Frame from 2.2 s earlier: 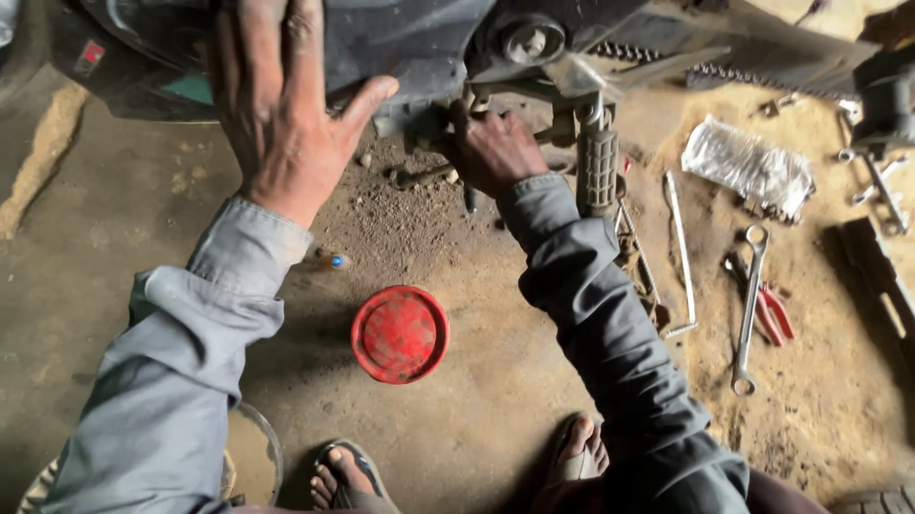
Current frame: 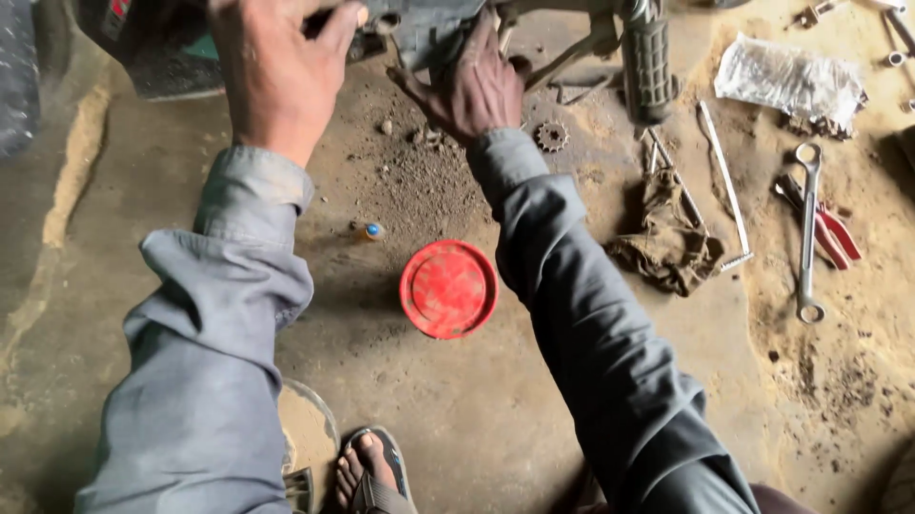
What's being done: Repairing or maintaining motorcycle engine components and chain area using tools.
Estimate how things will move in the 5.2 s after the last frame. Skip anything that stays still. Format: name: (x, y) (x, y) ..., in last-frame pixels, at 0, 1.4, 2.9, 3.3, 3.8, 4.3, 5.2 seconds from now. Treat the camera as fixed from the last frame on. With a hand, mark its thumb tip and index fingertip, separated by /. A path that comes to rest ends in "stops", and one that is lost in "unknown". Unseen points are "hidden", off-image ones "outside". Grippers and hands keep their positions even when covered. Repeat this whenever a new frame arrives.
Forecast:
black sprocket cover: (422, 17) (405, 18) outside outside outside outside outside
left hand: (355, 16)/(338, 6) (366, 22)/(337, 14) (364, 26)/(339, 14) (362, 28)/(335, 19) (386, 71)/(340, 10) (412, 90)/(331, 15) (400, 37)/outside
right hand: (406, 78)/(499, 5) (594, 103)/(620, 76) (457, 71)/(449, 59) (447, 83)/(446, 65) (477, 84)/(463, 28) (469, 77)/(458, 43) (487, 79)/(502, 46)

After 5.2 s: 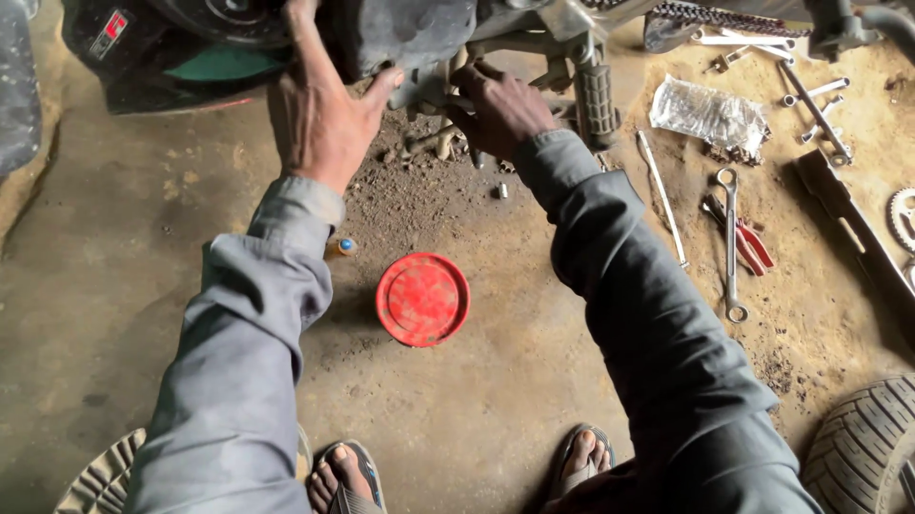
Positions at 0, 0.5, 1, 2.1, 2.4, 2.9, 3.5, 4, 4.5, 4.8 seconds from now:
black sprocket cover: (410, 31) (500, 43) (658, 61) (499, 46) (463, 46) (465, 46) (479, 45) (497, 45) (477, 63) (529, 31)
left hand: (394, 73)/outside (390, 76)/outside (403, 86)/outside (401, 84)/outside (402, 81)/outside (406, 78)/outside (404, 80)/outside (402, 78)/outside (409, 86)/(316, 18) (409, 149)/(364, 94)
right hand: (467, 114)/(482, 83) (557, 81)/(559, 69) (566, 88)/(607, 37) (449, 114)/(472, 91) (452, 102)/(470, 87) (456, 112)/(464, 115) (460, 108)/(492, 119) (457, 129)/(480, 97) (533, 204)/(514, 189) (502, 169)/(506, 170)

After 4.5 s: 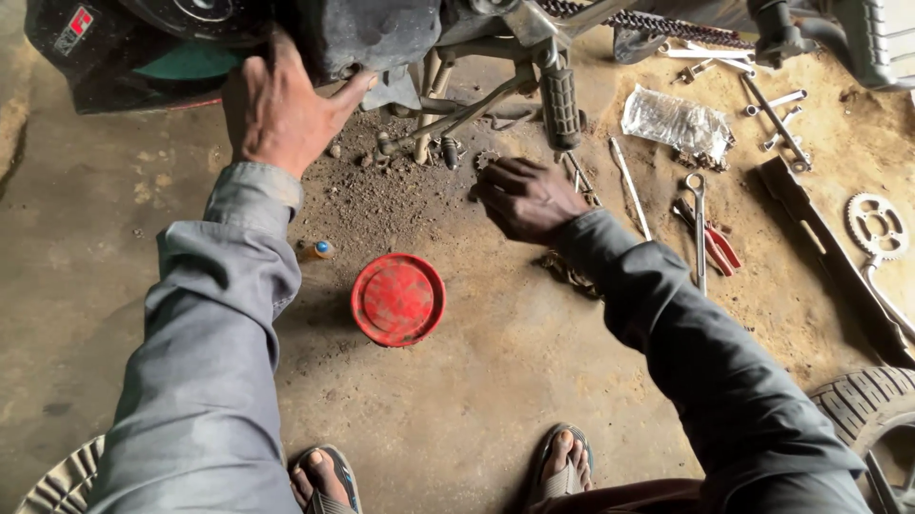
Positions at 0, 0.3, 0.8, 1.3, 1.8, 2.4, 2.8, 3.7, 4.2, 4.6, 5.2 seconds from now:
yellow can with red lid: (397, 300) (397, 300) (397, 300) (397, 300) (397, 300) (397, 300) (397, 300) (327, 345) (326, 313) (174, 393) (307, 392)
black sprocket cover: (376, 33) outside stops
gear shift lever with linkage: (457, 119) (457, 119) (450, 108) (443, 94) (456, 84) (470, 90) (472, 86) (462, 87) (452, 94) (448, 110) (453, 111)
metal side stand: (479, 110) (479, 110) (479, 110) (479, 110) (479, 110) (524, 111) (485, 146) (400, 190) stops
left hand: (368, 81)/(269, 11) (373, 146)/(327, 91) (395, 147)/(371, 133) (356, 129)/(351, 133) (356, 118)/(356, 114) (359, 119)/(359, 109) (360, 108)/(350, 107) (361, 122)/(353, 114) (370, 142)/(356, 140) (372, 159)/(368, 152) (348, 78)/(304, 51)
right hand: (499, 200)/(479, 185) (467, 166)/(473, 167) (433, 149)/(430, 152) (432, 98)/(413, 110) (504, 163)/(497, 169) (580, 111)/(591, 90) (545, 195)/(535, 189) (307, 400)/(330, 328) (288, 365)/(281, 311) (291, 359)/(293, 320) (454, 143)/(472, 129)

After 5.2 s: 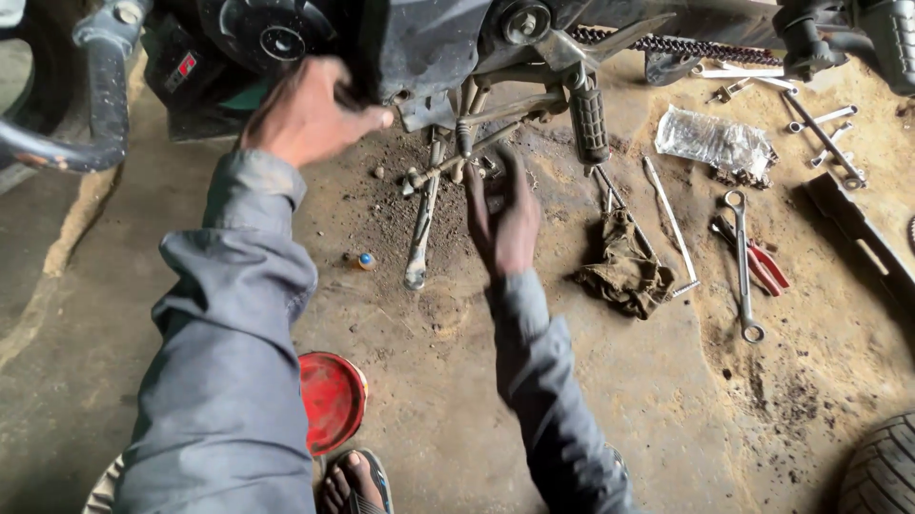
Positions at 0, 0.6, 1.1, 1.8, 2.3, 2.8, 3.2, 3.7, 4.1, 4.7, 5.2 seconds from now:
black sprocket cover: (432, 46) (432, 31) (429, 23) (449, 22) (432, 34) (414, 33) (429, 35) (445, 10) (454, 5) (455, 7) outside
left hand: (381, 119)/(347, 100) (414, 74)/outside (411, 68)/outside (418, 97)/(368, 40) (419, 139)/(398, 130) (408, 117)/(382, 118) (428, 113)/(407, 125) (398, 38)/outside (409, 26)/(392, 1) (406, 66)/outside (386, 81)/outside
right hand: (471, 168)/(487, 156) (464, 167)/(461, 133) (473, 101)/(483, 86) (461, 115)/(471, 118) (465, 131)/(461, 99) (470, 138)/(465, 96) (456, 125)/(472, 105) (462, 119)/(476, 105) (458, 114)/(472, 124) (430, 106)/(488, 92) (457, 102)/(433, 78)

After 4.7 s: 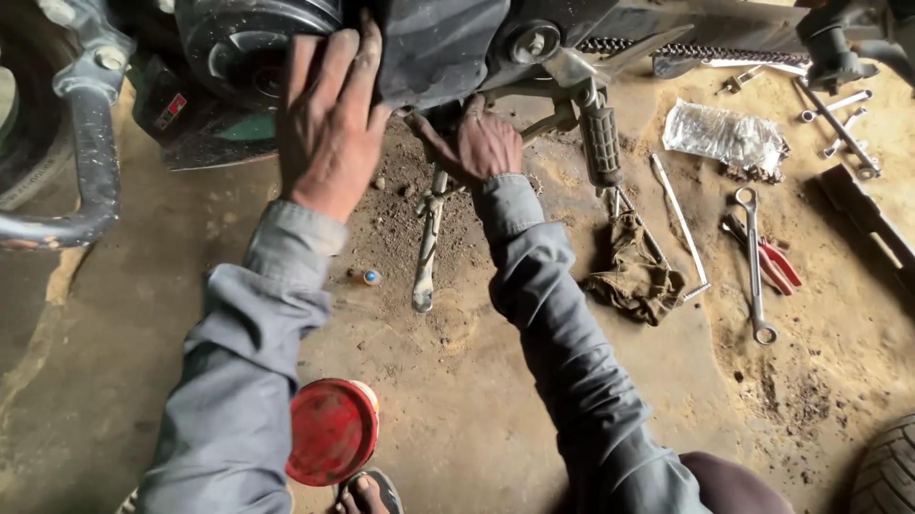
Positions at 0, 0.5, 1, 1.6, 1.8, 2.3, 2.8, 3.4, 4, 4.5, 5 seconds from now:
black sprocket cover: (436, 51) (436, 49) (432, 42) (411, 46) (418, 55) (443, 63) (422, 65) (414, 59) (426, 67) (433, 71) (439, 40)
left hand: (387, 97)/(367, 30) (366, 110)/(365, 27) (365, 102)/(351, 12) (380, 115)/(360, 93) (377, 119)/(373, 113) (394, 118)/(384, 130) (401, 124)/(393, 102) (378, 83)/(353, 112) (387, 110)/(396, 68) (365, 79)/(377, 57) (386, 82)/(380, 60)
right hand: (417, 124)/(479, 106) (445, 122)/(418, 100) (431, 116)/(485, 80) (436, 28)/outside (417, 52)/outside unknown

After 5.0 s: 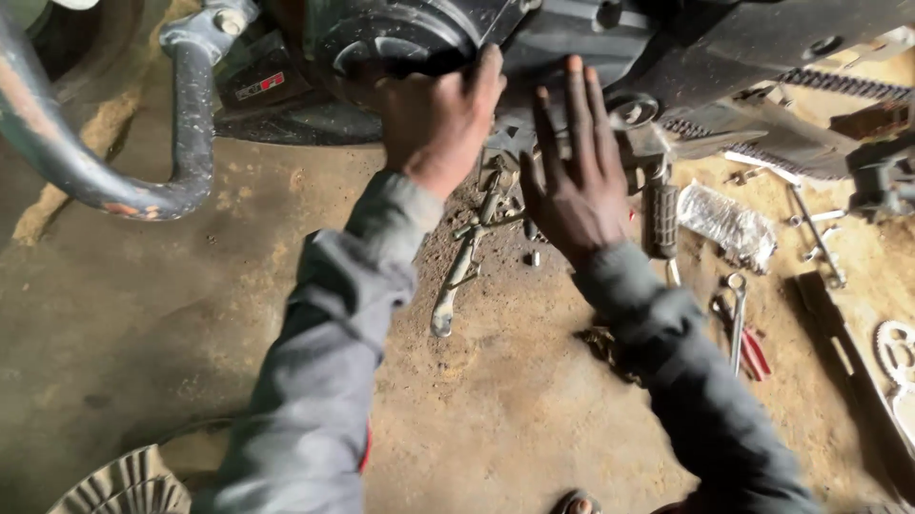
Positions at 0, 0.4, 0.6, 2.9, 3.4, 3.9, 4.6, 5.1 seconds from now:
black sprocket cover: (565, 50) (537, 68) (532, 82) hidden hidden hidden hidden hidden
dirty brown rag: (606, 350) (606, 350) (606, 350) (606, 350) (606, 350) (606, 350) (716, 381) (792, 395)
short T-handle socket wrench: hidden hidden hidden (610, 289) (610, 289) (610, 289) (610, 289) (618, 307)
handful of small bolts: hidden hidden hidden (538, 206) (528, 213) (525, 277) (521, 407) (552, 366)
left hand: (489, 75)/(491, 51) (490, 70)/(486, 43) (492, 83)/(468, 87) unknown
right hand: (537, 132)/(550, 87) (536, 181)/(543, 131) (563, 349)/(556, 329) (529, 209)/(531, 202) (512, 209)/(520, 202) (531, 274)/(519, 275) (619, 412)/(613, 396) (609, 320)/(625, 318)

